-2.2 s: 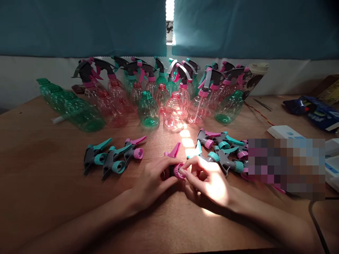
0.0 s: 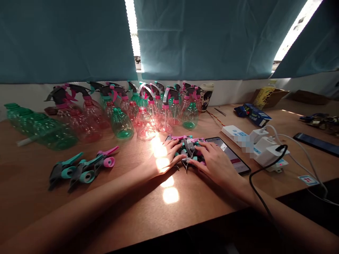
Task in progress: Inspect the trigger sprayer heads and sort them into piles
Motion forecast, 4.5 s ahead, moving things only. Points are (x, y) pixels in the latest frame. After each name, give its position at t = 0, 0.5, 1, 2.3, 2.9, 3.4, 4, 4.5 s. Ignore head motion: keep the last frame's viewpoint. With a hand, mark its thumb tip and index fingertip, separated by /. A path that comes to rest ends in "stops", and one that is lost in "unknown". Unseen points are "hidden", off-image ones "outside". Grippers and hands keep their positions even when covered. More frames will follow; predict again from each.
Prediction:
pile of pink and teal sprayer heads: (187, 150) (178, 151) (183, 151) stops
teal and gray trigger sprayer head: (63, 171) (63, 171) (63, 171) (58, 180) (56, 178) (140, 167) (139, 163) (142, 167)
left hand: (183, 155)/(182, 145) (176, 156)/(176, 145) unknown
right hand: (190, 160)/(195, 149) (177, 164)/(180, 149) (188, 173)/(186, 150) (123, 186)/(125, 164) (133, 170)/(134, 160) (145, 174)/(145, 172) (143, 173)/(142, 164) (144, 177)/(144, 168)

